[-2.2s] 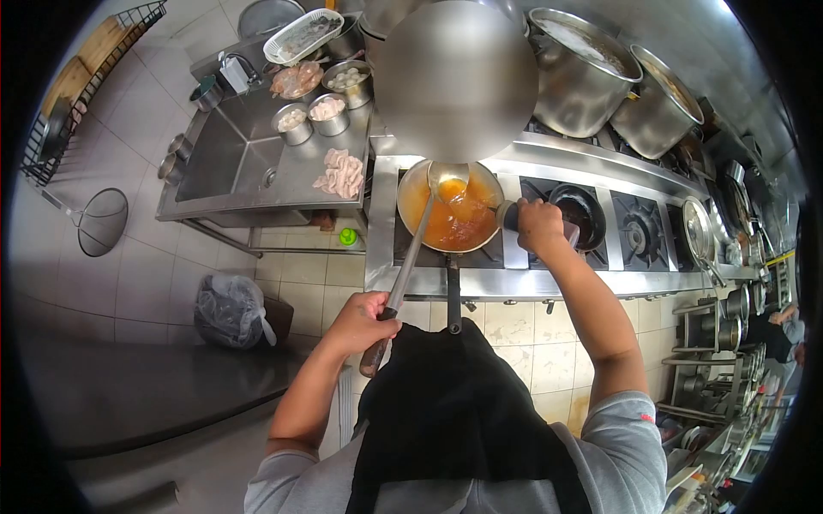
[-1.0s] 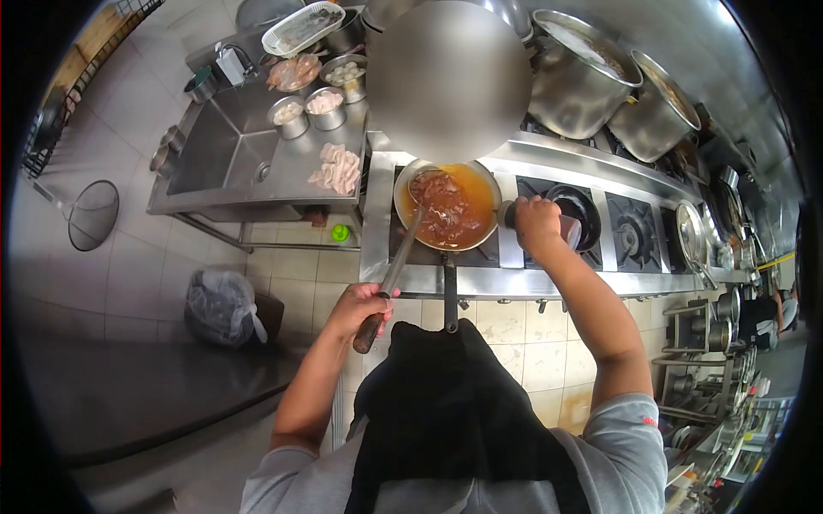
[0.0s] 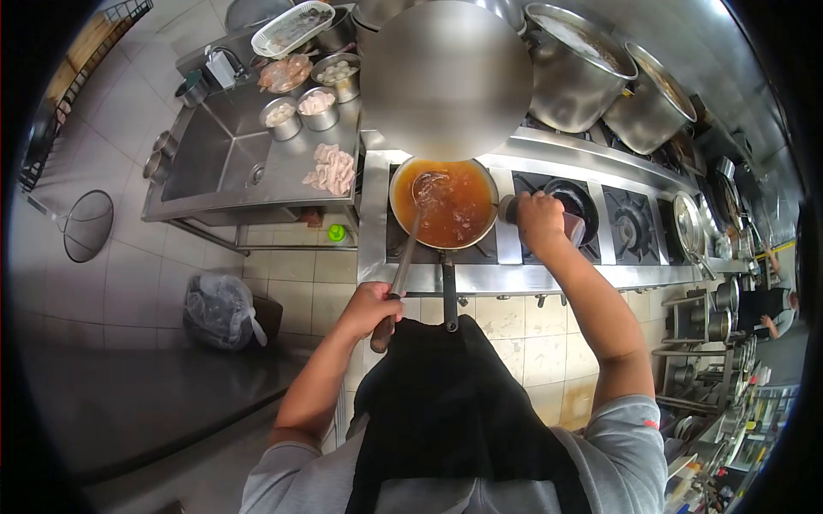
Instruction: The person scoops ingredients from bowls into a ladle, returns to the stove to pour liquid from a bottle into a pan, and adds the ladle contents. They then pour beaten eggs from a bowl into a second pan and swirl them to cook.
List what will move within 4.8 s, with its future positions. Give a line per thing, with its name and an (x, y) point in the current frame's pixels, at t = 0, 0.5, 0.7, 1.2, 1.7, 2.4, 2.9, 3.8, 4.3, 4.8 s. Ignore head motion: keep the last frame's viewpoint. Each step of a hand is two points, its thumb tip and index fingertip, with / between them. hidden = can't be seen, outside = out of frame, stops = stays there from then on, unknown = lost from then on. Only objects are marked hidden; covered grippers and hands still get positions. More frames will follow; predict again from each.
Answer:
long metal ladle with wooden handle: (408, 251) (401, 247) (399, 246) (399, 246) (406, 248) (394, 244) (399, 241) (391, 243) (394, 239) (403, 242)
left hand: (401, 303)/(404, 294) (386, 300)/(394, 291) (385, 305)/(391, 295) (392, 304)/(389, 302) (391, 297)/(396, 290) (385, 299)/(387, 292) (389, 300)/(385, 299) (378, 298)/(382, 289) (379, 298)/(377, 295) (385, 288)/(393, 279)

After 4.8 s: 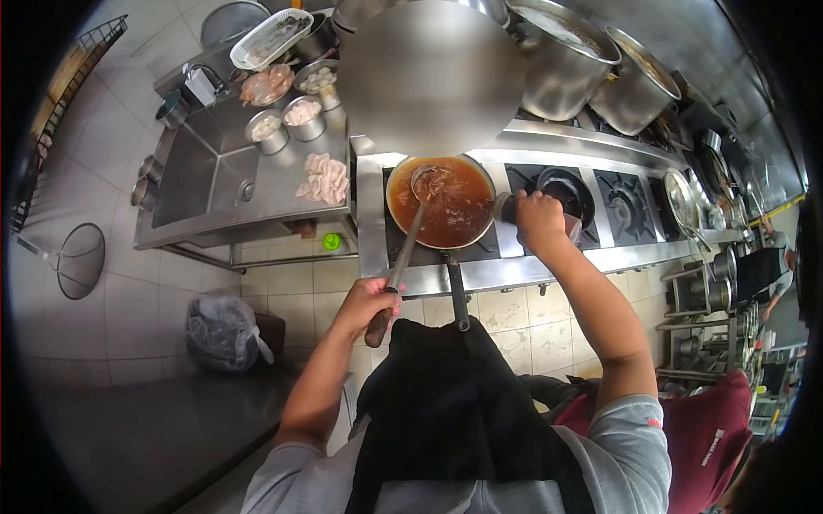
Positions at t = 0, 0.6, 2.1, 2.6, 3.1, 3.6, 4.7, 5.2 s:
long metal ladle with wooden handle: (408, 247) (404, 248) (407, 247) (393, 246) (387, 242) stops
squeeze bottle of dark sauce: (541, 218) (537, 220) (529, 227) (559, 264) (606, 325) (649, 336) (693, 334) (718, 352)
left hand: (397, 296)/(403, 286) (389, 300)/(398, 288) (397, 297)/(403, 287) (364, 277)/(384, 276) (339, 290)/(363, 299) (482, 346)/(469, 348) (601, 296)/(595, 294) (622, 288)/(617, 285)
right hand: (528, 215)/(528, 200) (526, 217)/(525, 201) (521, 242)/(531, 212) (546, 265)/(578, 237) (602, 321)/(632, 311) (652, 331)/(676, 326) (703, 315)/(709, 328) (730, 338)/(731, 353)

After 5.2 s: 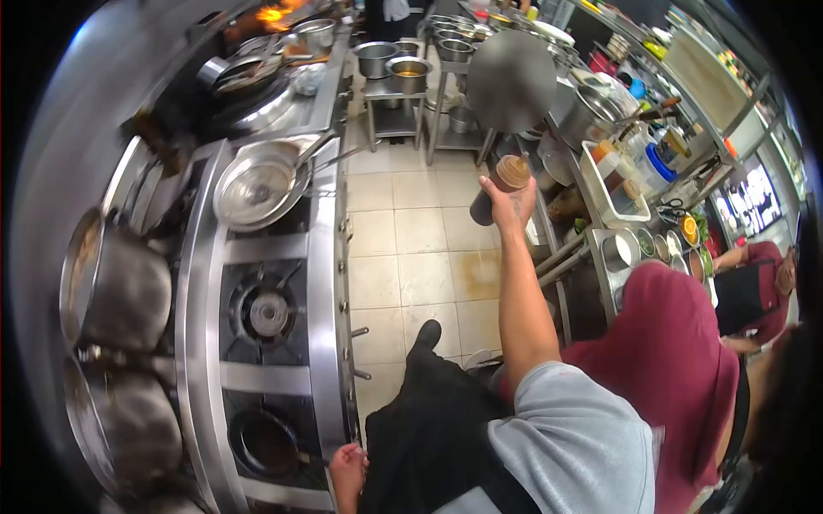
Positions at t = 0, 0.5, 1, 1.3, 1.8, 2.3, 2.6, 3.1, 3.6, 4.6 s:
squeeze bottle of dark sauce: (500, 189) (615, 160) (625, 170) (627, 197) (627, 197) (627, 197) hidden hidden hidden hidden
steel egg bowl: hidden (649, 401) (649, 401) (649, 401) (649, 401) (649, 401) (644, 403) (638, 391) (547, 382) (272, 408)
left hand: (361, 447)/(357, 443) (371, 360)/(371, 364) (390, 293)/(386, 297) (431, 281)/(420, 278) (489, 322)/(481, 315) (521, 380)/(512, 375) (543, 416)/(531, 414) (521, 454)/(509, 453) (366, 485)/(369, 472) (328, 474)/(338, 476)
right hand: (485, 177)/(513, 168) (604, 143)/(629, 145) (619, 164)/(639, 163) (584, 212)/(597, 210) (551, 374)/(555, 365) (649, 419)/(640, 423) (646, 419)/(643, 417) (650, 404)/(648, 402) (579, 398)/(573, 394) (287, 407)/(289, 408)

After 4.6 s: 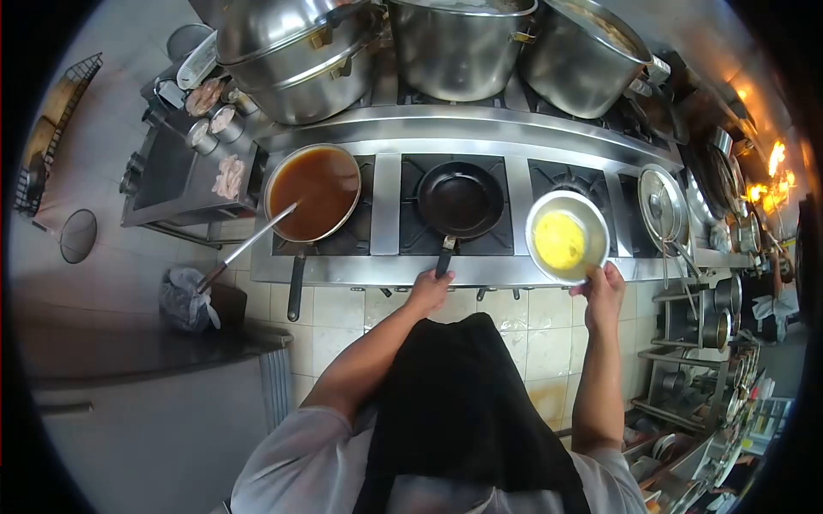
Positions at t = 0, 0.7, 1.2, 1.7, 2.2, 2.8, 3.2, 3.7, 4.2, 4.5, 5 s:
steel egg bowl: (567, 236) (542, 167) (529, 164) (512, 166) (493, 164) (517, 142) (547, 163) (538, 201) (547, 186) (530, 199) (517, 166)
small black frying pan: (460, 200) (477, 190) (473, 188) (474, 197) (480, 206) (479, 206) (473, 206) (470, 204) (475, 205) (465, 206) (475, 216)
left hand: (454, 268)/(447, 277) (456, 286)/(441, 303) (449, 285)/(431, 301) (445, 290)/(430, 304) (444, 301)/(429, 314) (438, 309)/(423, 322) (433, 307)/(423, 320) (432, 302)/(416, 315) (432, 304)/(415, 316) (429, 302)/(410, 315) (430, 312)/(414, 323)
right hand: (591, 261)/(587, 262) (579, 178)/(582, 186) (567, 174)/(573, 184) (550, 174)/(558, 185) (531, 171)/(538, 181) (548, 149)/(556, 161) (579, 176)/(583, 186) (573, 214)/(574, 222) (577, 201)/(582, 212) (562, 212)/(566, 221) (550, 180)/(556, 193)

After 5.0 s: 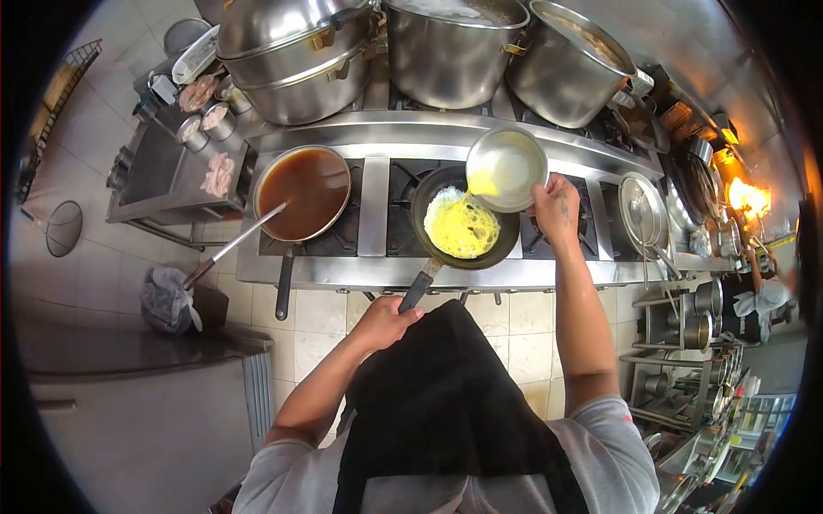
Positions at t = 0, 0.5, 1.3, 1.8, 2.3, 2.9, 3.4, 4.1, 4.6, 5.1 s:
steel egg bowl: (507, 170) (496, 175) (481, 151) (473, 147) (476, 161) (458, 177) (457, 168) (471, 150) (464, 172) (491, 161)
small black frying pan: (464, 217) (459, 221) (462, 213) (460, 212) (442, 209) (438, 222) (445, 220) (437, 197) (446, 206) (448, 202)
left hand: (422, 307)/(406, 319) (417, 308)/(401, 320) (417, 303)/(405, 314) (416, 303)/(403, 314) (405, 297)/(392, 309) (410, 300)/(394, 314) (413, 297)/(402, 310) (413, 285)/(402, 299) (428, 277)/(421, 287) (436, 269)/(431, 281)
right hand: (538, 182)/(543, 194) (531, 187)/(535, 186) (518, 173)/(523, 169) (513, 165)/(517, 160) (512, 182)/(517, 179) (498, 193)/(499, 191) (497, 185)/(499, 182) (506, 171)/(506, 165) (493, 185)/(495, 185) (519, 180)/(521, 177)

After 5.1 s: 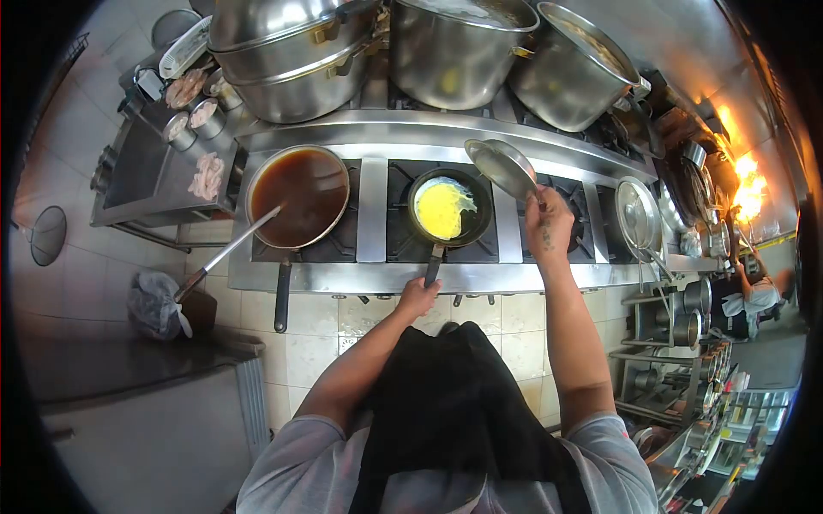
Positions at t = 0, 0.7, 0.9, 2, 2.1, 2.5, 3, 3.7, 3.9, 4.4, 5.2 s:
steel egg bowl: (502, 168) (483, 208) (494, 216) (164, 182) (170, 182) stops
small black frying pan: (450, 207) (443, 207) (443, 207) (443, 207) (443, 207) (443, 207) (448, 208) (446, 209) (445, 209) (444, 202) (456, 191)
left hand: (441, 277)/(435, 289) (400, 310)/(388, 305) (396, 317)/(391, 312) (160, 199)/(161, 197) (169, 196)/(171, 195) (160, 188)/(163, 192) (167, 298)/(176, 297) (238, 373)/(241, 378) (242, 382)/(243, 387) (239, 378)/(240, 379) (237, 374)/(238, 383)
right hand: (534, 192)/(536, 188) (503, 229)/(505, 224) (492, 239)/(490, 233) (418, 324)/(418, 326) (410, 340)/(415, 342) (417, 339)/(422, 343) (432, 266)/(424, 277) (431, 264)/(422, 275) (431, 265)/(424, 276) (427, 263)/(420, 274) (432, 259)/(424, 270)

